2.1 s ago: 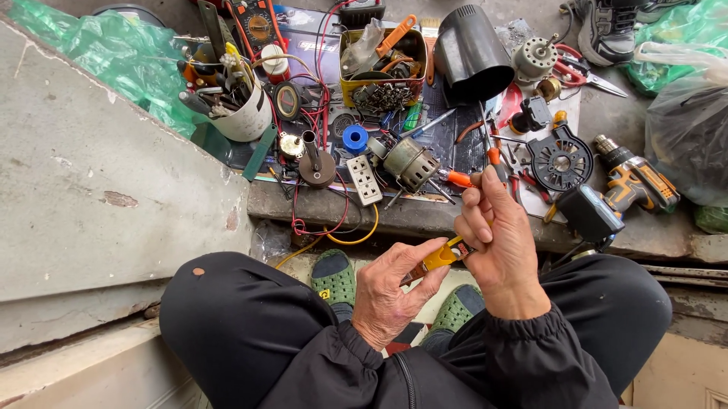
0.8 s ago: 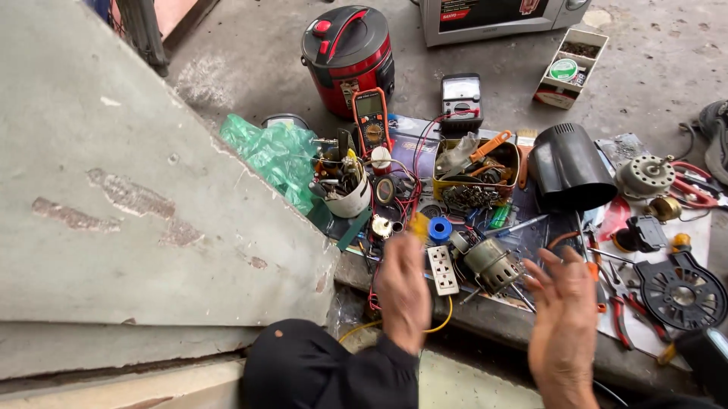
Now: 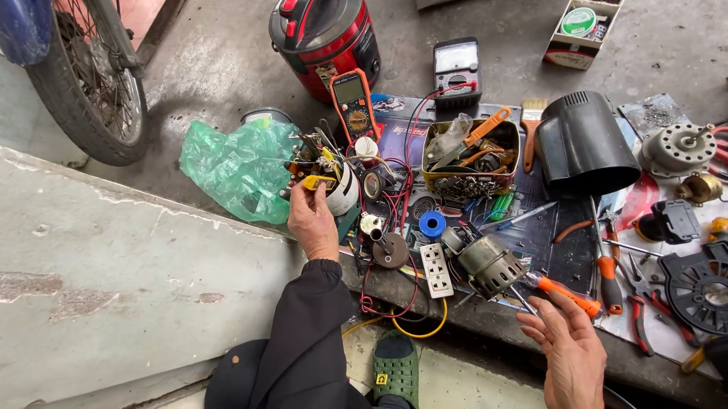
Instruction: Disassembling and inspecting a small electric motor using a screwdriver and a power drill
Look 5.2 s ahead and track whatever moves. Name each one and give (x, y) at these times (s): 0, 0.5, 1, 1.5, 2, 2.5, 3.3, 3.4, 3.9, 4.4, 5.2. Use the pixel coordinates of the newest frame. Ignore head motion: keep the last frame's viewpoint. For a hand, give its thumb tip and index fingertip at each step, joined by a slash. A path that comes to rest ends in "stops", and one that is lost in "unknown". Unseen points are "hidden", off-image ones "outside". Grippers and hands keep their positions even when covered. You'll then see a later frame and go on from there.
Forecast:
olive metal electric motor with long shaft: (490, 265) (490, 265) (490, 265) (488, 260) (497, 256) (503, 261) (491, 345) (490, 346) (480, 343) (471, 344) (473, 348)
left hand: (323, 188)/(314, 185) (323, 188)/(308, 189) (395, 264)/(430, 262) (489, 255)/(458, 265) (502, 228)/(480, 249) (487, 226)/(498, 252) (466, 336)/(497, 332) (465, 337)/(494, 333) (436, 315)/(495, 324) (435, 307)/(508, 347) (434, 309)/(496, 343)
right hand: (550, 308)/(551, 299) (567, 316)/(570, 304) (550, 309)/(539, 314) (525, 295)/(512, 308) (536, 288)/(519, 300) (544, 290)/(542, 287) (528, 395)/(521, 383) (524, 396)/(518, 385) outside/(543, 391) (545, 398)/(542, 387) (500, 386)/(516, 370)

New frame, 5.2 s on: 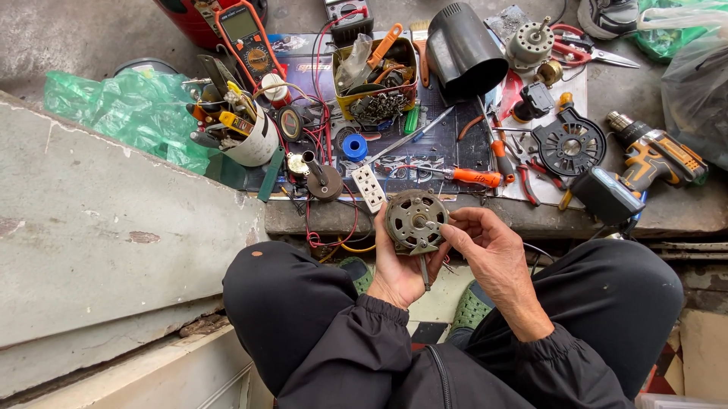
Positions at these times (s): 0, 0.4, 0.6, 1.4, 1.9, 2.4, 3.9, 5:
left hand: (377, 198)/(432, 209) (379, 197)/(431, 211) (380, 198)/(432, 213) (381, 204)/(427, 216) (392, 206)/(426, 208) (391, 205)/(425, 210) (384, 199)/(427, 217) (381, 197)/(436, 205)
right hand: (441, 229)/(450, 217) (444, 228)/(453, 222) (444, 228)/(454, 223) (444, 233)/(452, 220) (449, 232)/(452, 221) (449, 239)/(451, 225) (447, 240)/(452, 227) (496, 228)/(498, 206)

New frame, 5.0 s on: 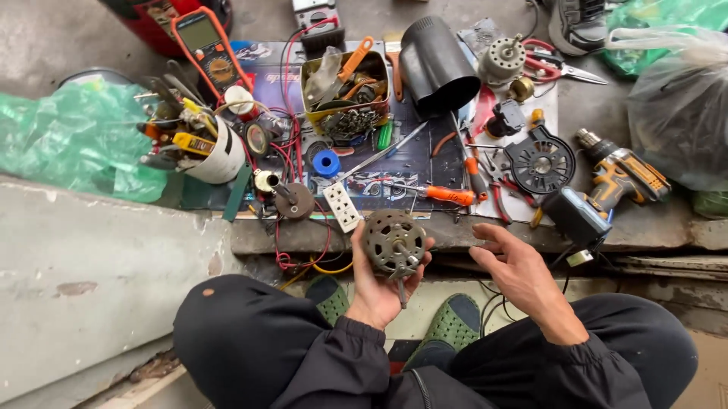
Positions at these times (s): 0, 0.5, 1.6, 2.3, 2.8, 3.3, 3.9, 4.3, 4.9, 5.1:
olive metal electric motor with long shaft: (394, 242) (398, 243) (393, 248) (384, 231) (377, 226) (368, 222) (370, 224) (373, 228) (381, 185) (380, 176)
orange-handled screwdriver: (442, 194) (442, 194) (442, 194) (442, 194) (446, 189) (453, 186) (454, 174) (447, 188) stops
left hand: (354, 219)/(411, 226) (360, 217)/(417, 227) (358, 233)/(410, 226) (348, 222)/(382, 215) (342, 220)/(374, 212) (329, 205)/(367, 212) (338, 215)/(369, 210) (341, 218)/(368, 216) (381, 168)/(371, 186) (383, 154)/(365, 182)
right hand: (471, 254)/(473, 229) (480, 252)/(470, 255) (399, 280)/(404, 272) (515, 233)/(522, 217) (460, 200)/(460, 189) (456, 196)/(458, 184) (456, 182)/(460, 178) (546, 173)/(548, 159) (621, 187)/(629, 203) (600, 185)/(601, 194)

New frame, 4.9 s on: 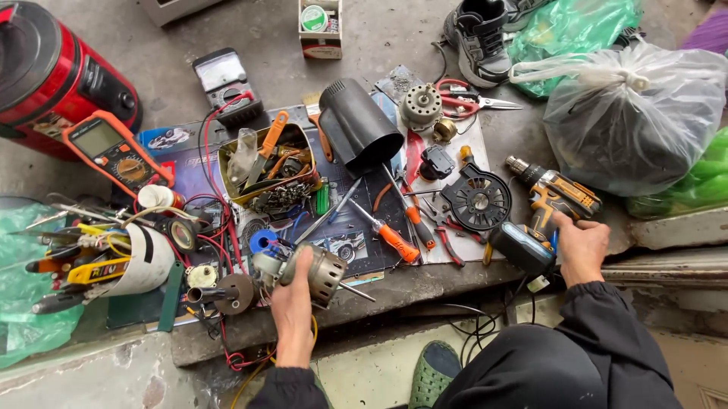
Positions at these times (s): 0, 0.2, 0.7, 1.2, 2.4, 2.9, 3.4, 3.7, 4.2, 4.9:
olive metal electric motor with long shaft: (313, 275) (310, 262) (311, 255) (317, 253) (304, 258) stops
yellow and black cordless drill: (551, 207) (554, 210) (695, 222) outside outside outside (684, 196) (686, 199) (693, 200) (715, 209)
round black slotted plastic motor cover: (479, 200) (479, 200) (479, 200) (479, 200) (512, 147) (500, 156) stops
left hand: (308, 257)/(308, 268) (310, 238)/(301, 262) (309, 234)/(290, 267) (305, 233)/(291, 236) (493, 160)/(490, 167) (469, 221)/(470, 196) (383, 276)/(392, 286) (394, 291)/(397, 293) (401, 305)/(399, 299) (406, 303)/(411, 314)
right hand: (556, 213)/(567, 225) (537, 213)/(541, 218) (659, 238)/(671, 228) outside outside outside (684, 163)/(648, 146) (691, 164)/(653, 146) stops

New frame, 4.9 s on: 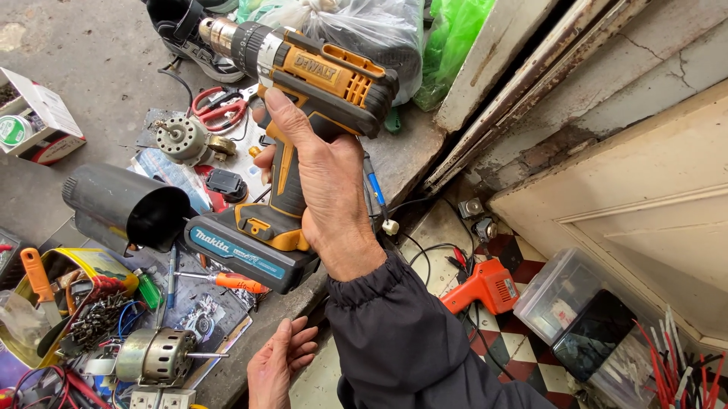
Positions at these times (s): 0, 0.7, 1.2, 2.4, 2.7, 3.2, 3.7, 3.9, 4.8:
orange-handled screwdriver: (233, 281) (233, 281) (233, 281) (233, 281) (233, 281) (233, 281) (219, 291) (219, 296) (231, 304)
yellow and black cordless drill: (293, 148) (356, 150) (343, 174) (340, 188) stops
left hand: (283, 323)/(303, 325) (290, 344)/(300, 333) (289, 345)/(303, 344) (297, 350)/(304, 340) (292, 356)/(304, 346) (281, 359)/(306, 347) (265, 369)/(280, 357) (272, 362)/(283, 349) (313, 339)/(315, 329)
right hand: (277, 106)/(274, 93) (348, 126)/(351, 114) (342, 170)/(342, 166) (570, 300)/(628, 310) unknown

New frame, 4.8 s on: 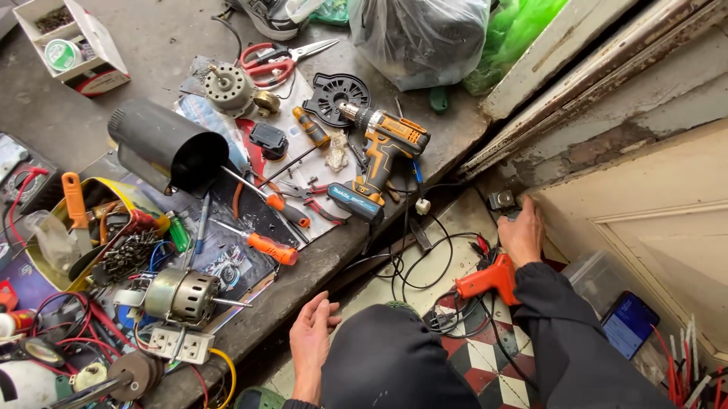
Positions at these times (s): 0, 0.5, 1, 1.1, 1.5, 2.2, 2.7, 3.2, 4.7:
small black and silver timer switch: (503, 201) (500, 198) (400, 266) (402, 275) (392, 275) (297, 258) (127, 248) (213, 257) (161, 373)
left hand: (325, 304)/(327, 296) (322, 306)/(325, 298) (368, 257)/(387, 265) (369, 267)/(385, 272) (377, 291)/(376, 265) (258, 273)/(286, 257) (91, 298)/(126, 253) (137, 314)/(151, 300) (117, 348)/(183, 358)
right hand: (506, 218)/(526, 196) (495, 204)/(503, 187) (406, 289)/(403, 243) (405, 297)/(401, 254) (397, 279)/(391, 255) (301, 281)/(293, 220) (134, 284)/(136, 209) unknown

